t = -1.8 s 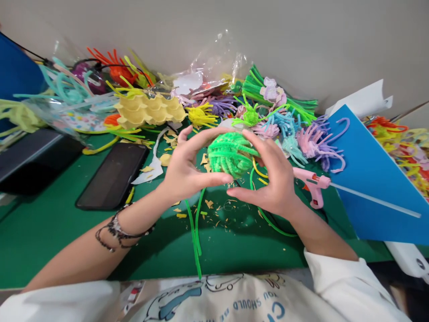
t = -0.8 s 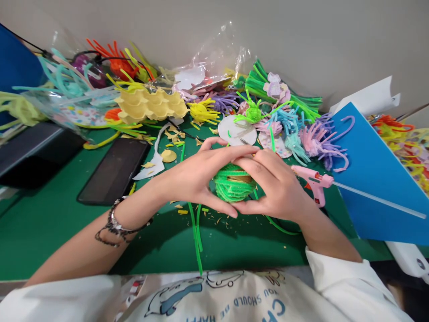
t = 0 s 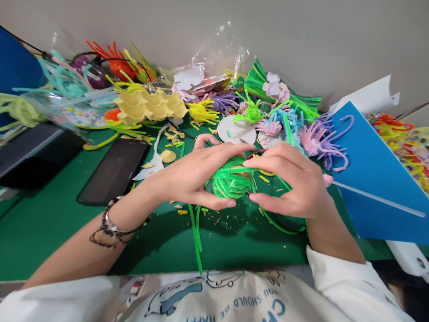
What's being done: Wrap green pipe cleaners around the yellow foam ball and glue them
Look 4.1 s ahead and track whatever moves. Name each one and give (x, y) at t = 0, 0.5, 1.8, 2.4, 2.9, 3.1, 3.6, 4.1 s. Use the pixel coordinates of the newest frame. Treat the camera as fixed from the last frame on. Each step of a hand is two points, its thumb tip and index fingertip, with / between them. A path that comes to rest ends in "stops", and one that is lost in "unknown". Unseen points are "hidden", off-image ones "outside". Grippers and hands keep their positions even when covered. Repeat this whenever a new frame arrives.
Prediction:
foam ball wrapped in green pipe cleaners: (232, 178) (231, 178) (239, 177) (236, 169) (232, 167) (232, 169) stops
pink hot glue gun: (325, 180) (325, 180) (325, 180) (333, 160) hidden hidden hidden hidden
left hand: (239, 212)/(258, 150) (241, 213)/(257, 156) (248, 205)/(252, 159) (244, 190)/(247, 146) (242, 188)/(246, 146) (242, 187)/(249, 147) stops
right hand: (245, 195)/(241, 171) (259, 176)/(258, 185) (313, 214)/(318, 216) (325, 167)/(318, 166) (278, 178)/(290, 171) (285, 176)/(292, 175) (296, 178)/(293, 174) (298, 180)/(299, 180)

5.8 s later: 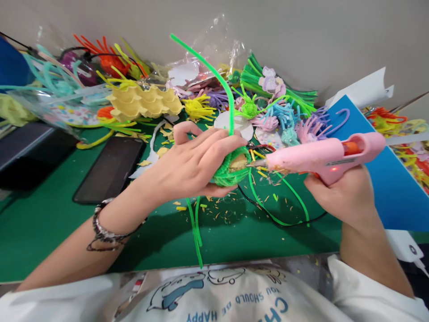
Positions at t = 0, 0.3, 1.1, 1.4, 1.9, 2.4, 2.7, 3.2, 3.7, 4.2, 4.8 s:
foam ball wrapped in green pipe cleaners: (232, 167) (232, 168) (231, 167) (232, 168) (240, 181) (239, 188) (243, 202) (232, 175) (228, 171) (224, 164) (216, 152)
pink hot glue gun: (326, 157) (327, 158) (339, 155) (342, 158) (315, 176) (310, 177) stops
left hand: (240, 188)/(246, 144) (238, 186)/(246, 145) (238, 191)/(248, 147) (240, 191)/(251, 149) (249, 205)/(254, 166) (247, 208)/(254, 174) (249, 226)/(261, 188) (241, 206)/(260, 156) (237, 197)/(255, 145) (234, 187)/(243, 140) (226, 195)/(224, 114)
right hand: (304, 173)/(306, 168) (310, 172)/(306, 170) (306, 165)/(317, 171) (321, 166)/(325, 172) (307, 189)/(312, 194) (303, 177)/(314, 180) (287, 175)/(273, 158) (264, 166)/(262, 171) (268, 174)/(266, 179) (249, 163)/(251, 171) (219, 192)/(230, 129)

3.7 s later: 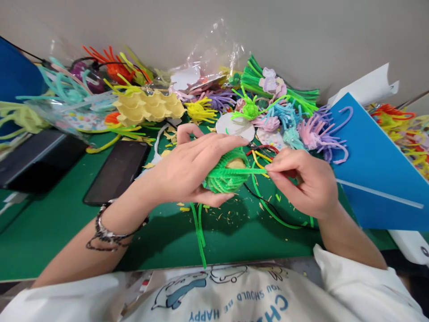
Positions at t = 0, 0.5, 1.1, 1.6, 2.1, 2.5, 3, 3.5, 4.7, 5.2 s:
foam ball wrapped in green pipe cleaners: (228, 172) (224, 165) (214, 154) (224, 149) (223, 154) (226, 153) (227, 155) (231, 155) (234, 166) (235, 199)
left hand: (237, 197)/(254, 146) (234, 188)/(242, 141) (225, 196)/(221, 117) (231, 185)/(222, 88) (232, 173)/(228, 124) (234, 188)/(239, 131) (231, 195)/(236, 128) (238, 191)/(236, 129) (240, 182)/(248, 138) (234, 220)/(255, 190)
right hand: (268, 174)/(266, 180) (249, 164)/(251, 172) (219, 193)/(228, 131) (226, 172)/(226, 121) (227, 162)/(214, 138) (231, 179)/(225, 126) (229, 194)/(229, 125) (233, 181)/(232, 132) (239, 184)/(236, 149) (254, 166)/(252, 168)

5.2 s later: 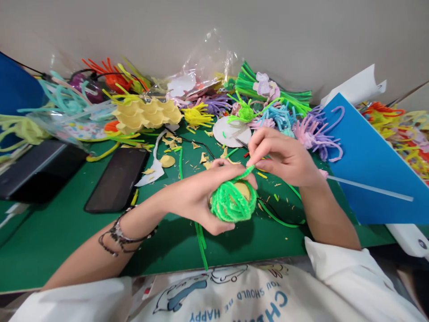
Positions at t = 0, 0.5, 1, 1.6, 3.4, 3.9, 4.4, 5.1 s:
foam ball wrapped in green pipe cleaners: (233, 199) (229, 175) (228, 166) (232, 169) stops
pink hot glue gun: (322, 174) (322, 174) (310, 176) (319, 160) (316, 162) (319, 162) (325, 161) (319, 162)
left hand: (232, 220)/(251, 191) (232, 198)/(247, 154) (241, 185)/(239, 147) (236, 178)/(238, 144) stops
right hand: (249, 167)/(247, 169) (299, 177)/(294, 176) (306, 186)/(309, 183) (287, 174)/(298, 175) (298, 176)/(289, 166) (303, 177)/(292, 163) (292, 177)/(300, 173) (303, 178)/(295, 164)

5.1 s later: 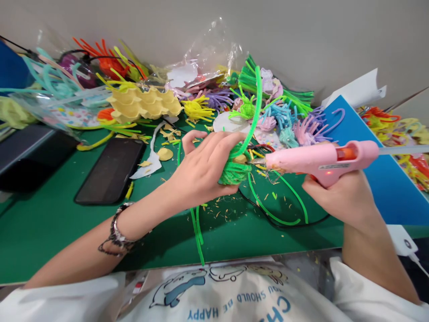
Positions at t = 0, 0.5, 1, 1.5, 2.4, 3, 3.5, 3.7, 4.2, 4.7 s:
foam ball wrapped in green pipe cleaners: (234, 167) (234, 169) (236, 168) (236, 172) (232, 164) (231, 160) (219, 147) (215, 143) (233, 159) (232, 159)
pink hot glue gun: (323, 161) (351, 161) (319, 179) (323, 177) stops
left hand: (237, 174)/(246, 138) (237, 181)/(247, 141) (236, 181)/(248, 142) (237, 183)/(248, 147) (242, 179)/(244, 145) (244, 180)/(239, 140) (237, 188)/(225, 119) (235, 189)/(220, 110) (235, 196)/(236, 105) (241, 190)/(249, 125)
right hand: (305, 176)/(297, 163) (313, 170)/(330, 180) (307, 183)/(310, 183) (302, 191)/(293, 187) (261, 164)/(254, 168) (259, 164)/(253, 167) (246, 167)/(236, 152) (222, 181)/(233, 144) (229, 193)/(239, 159) (226, 177)/(226, 161)

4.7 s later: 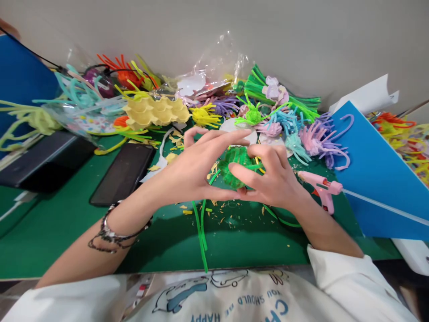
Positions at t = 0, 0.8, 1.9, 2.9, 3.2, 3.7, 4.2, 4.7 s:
foam ball wrapped in green pipe cleaners: (237, 166) (238, 168) (238, 162) (240, 164) (239, 171) (236, 168) (223, 153) (218, 159)
left hand: (246, 198)/(254, 134) (244, 197)/(250, 150) (242, 196)/(253, 141) (244, 191)/(255, 134) (246, 202)/(254, 137) (245, 199)/(250, 139) (211, 126)/(244, 145) (204, 141)/(227, 148)
right hand: (231, 185)/(231, 169) (243, 181)/(232, 156) (259, 164)/(262, 175) (242, 178)/(241, 150) (241, 178)/(232, 159) (237, 183)/(240, 150) (241, 181)/(237, 151) (245, 189)/(226, 180)

